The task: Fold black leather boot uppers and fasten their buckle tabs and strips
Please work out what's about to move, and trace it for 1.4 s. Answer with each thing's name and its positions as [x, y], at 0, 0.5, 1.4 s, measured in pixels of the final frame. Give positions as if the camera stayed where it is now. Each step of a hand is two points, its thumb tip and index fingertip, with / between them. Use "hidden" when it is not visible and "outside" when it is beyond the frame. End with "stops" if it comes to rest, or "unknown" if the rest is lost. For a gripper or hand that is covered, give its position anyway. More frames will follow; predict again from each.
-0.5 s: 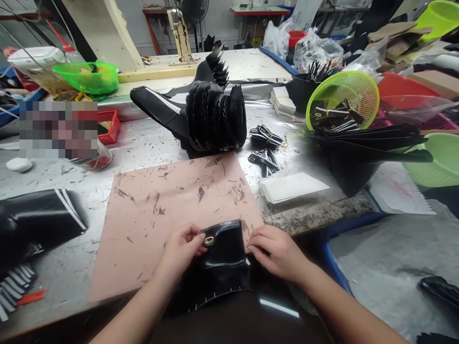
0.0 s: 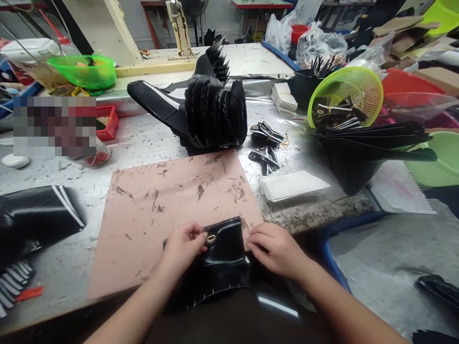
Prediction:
right hand: [252, 242]/[247, 246] [251, 240]/[248, 245] [244, 235]/[239, 233]

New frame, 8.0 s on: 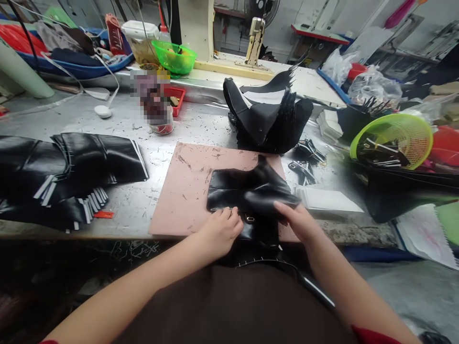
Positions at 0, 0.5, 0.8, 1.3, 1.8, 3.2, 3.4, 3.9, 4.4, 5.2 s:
black leather boot upper: [255, 244] [257, 242] [258, 239] [261, 241] [262, 241] hidden [303, 212] [261, 227] [265, 245] [252, 237]
curved black leather panel: [251, 189] [252, 187] [249, 184] [251, 187] [250, 184] [304, 144] [256, 172] [232, 192] [249, 190] [236, 184]
white fabric strip: [328, 199] [328, 199] [328, 199] [328, 199] [328, 199] [328, 199] [325, 201] [319, 205] [295, 210] [253, 218]
left hand: [232, 232]/[240, 219] [234, 231]/[244, 220] [237, 224]/[245, 219] [249, 224]/[253, 221] [254, 220]/[255, 221] [284, 119]/[283, 118] [265, 253]/[263, 239] [248, 245]/[260, 223] [278, 230]/[262, 168] [236, 216]/[236, 212]

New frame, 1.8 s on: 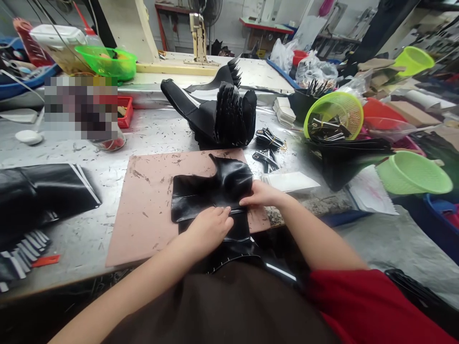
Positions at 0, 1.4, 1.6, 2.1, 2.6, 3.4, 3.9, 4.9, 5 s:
black leather boot upper: [233, 244] hidden [245, 214] [231, 229] [223, 254] [222, 243] [227, 240] [225, 235] [224, 235]
curved black leather panel: [213, 189] [197, 160] [191, 186] [196, 202] [197, 202] [197, 194] [198, 186] stops
white fabric strip: [290, 181] [290, 181] [287, 185] [278, 195] [257, 206] [215, 227] [214, 217] [219, 212] [216, 212]
left hand: [223, 225]/[225, 225] [153, 142]/[174, 135] [215, 267]/[213, 252] [222, 251]/[230, 226] [232, 236]/[207, 176] [203, 226]/[204, 221] [202, 213]/[195, 205] [200, 209]/[194, 205] [199, 210]/[195, 206]

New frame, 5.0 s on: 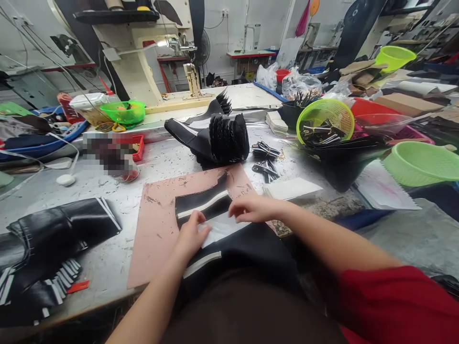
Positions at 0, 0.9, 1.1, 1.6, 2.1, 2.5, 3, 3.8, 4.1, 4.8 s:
black leather boot upper: [233, 248] [225, 254] [225, 257] [226, 262] [230, 253] [234, 247] [233, 251] [197, 124] [207, 136] [199, 147]
curved black leather panel: [204, 203] [203, 208] [202, 207] [201, 211] [200, 209] [202, 204] [204, 204] [171, 79] [201, 118] hidden
white fabric strip: [223, 226] [204, 242] [201, 244] [205, 244] [219, 234] [225, 226] [225, 227] [187, 100] [203, 126] hidden
black leather boot upper: [49, 235] [49, 235] [49, 235] [49, 235] [49, 235] [49, 235] [49, 235] [49, 235] [49, 235] [18, 263]
left hand: [209, 226]/[204, 223] [188, 256]/[201, 248] [188, 256]/[199, 251] [187, 257]/[197, 254] [187, 248]/[192, 249] [225, 249]/[230, 231] [219, 248]/[223, 235] [89, 304]/[88, 288] [50, 280]/[49, 268] [7, 278]/[35, 267]
right hand: [238, 220]/[232, 218] [210, 238]/[204, 237] [209, 241]/[204, 243] [217, 242]/[221, 240] [257, 220]/[260, 221] [228, 227]/[234, 220] [229, 223]/[231, 209] [191, 88]/[193, 95] [212, 114]/[219, 114] [240, 199]/[243, 193]

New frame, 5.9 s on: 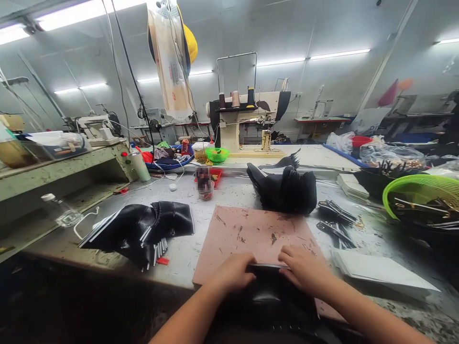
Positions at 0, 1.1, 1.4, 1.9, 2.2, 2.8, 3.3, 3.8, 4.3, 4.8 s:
black leather boot upper: [267, 294] [270, 299] [272, 300] [270, 298] [270, 299] [282, 288] [279, 289] [284, 289] [281, 294] [284, 297]
black tab with gold buckle: hidden hidden hidden hidden hidden hidden [331, 222] [283, 266] [279, 268] [278, 267]
left hand: [253, 279]/[258, 270] [251, 266]/[258, 268] [252, 265]/[257, 268] [254, 264]/[258, 269] [257, 265]/[259, 268] [248, 257]/[249, 260] [239, 263]/[240, 265] [283, 259]/[285, 267] [276, 263]/[283, 268] [277, 263]/[284, 269]
right hand: [281, 268]/[278, 269] [256, 261]/[255, 267] [259, 263]/[257, 267] [260, 262]/[256, 268] [261, 261]/[260, 267] [356, 323]/[369, 337] [331, 226]/[328, 223] [285, 255]/[287, 269] [280, 259]/[278, 263] [281, 261]/[278, 265]

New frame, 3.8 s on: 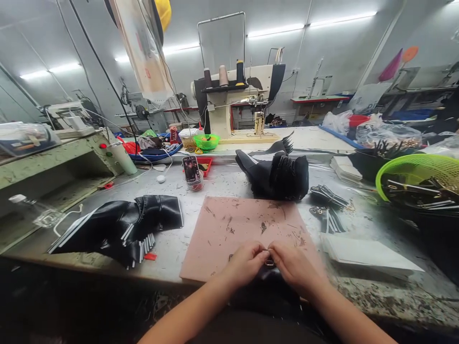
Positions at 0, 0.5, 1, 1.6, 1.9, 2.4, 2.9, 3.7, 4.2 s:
black leather boot upper: [267, 287] [264, 292] [266, 296] [271, 294] [273, 291] [283, 284] [284, 283] [280, 284] [281, 287]
black tab with gold buckle: [268, 259] [264, 262] [263, 261] [275, 266] [269, 255] [282, 257] [281, 256] [278, 257] [278, 259]
left hand: [269, 252]/[270, 260] [262, 257]/[269, 261] [263, 257]/[269, 262] [269, 262]/[267, 260] [269, 251]/[260, 247] [278, 253]/[267, 251] [277, 253]/[268, 252] [269, 260]/[274, 264] [264, 266]/[273, 259]
right hand: [270, 249]/[272, 262] [265, 253]/[264, 256] [266, 255]/[264, 259] [298, 249]/[299, 255] [343, 286]/[343, 307] [312, 282]/[303, 276] [311, 276]/[304, 275] [300, 275]/[286, 257] [300, 275]/[285, 258]

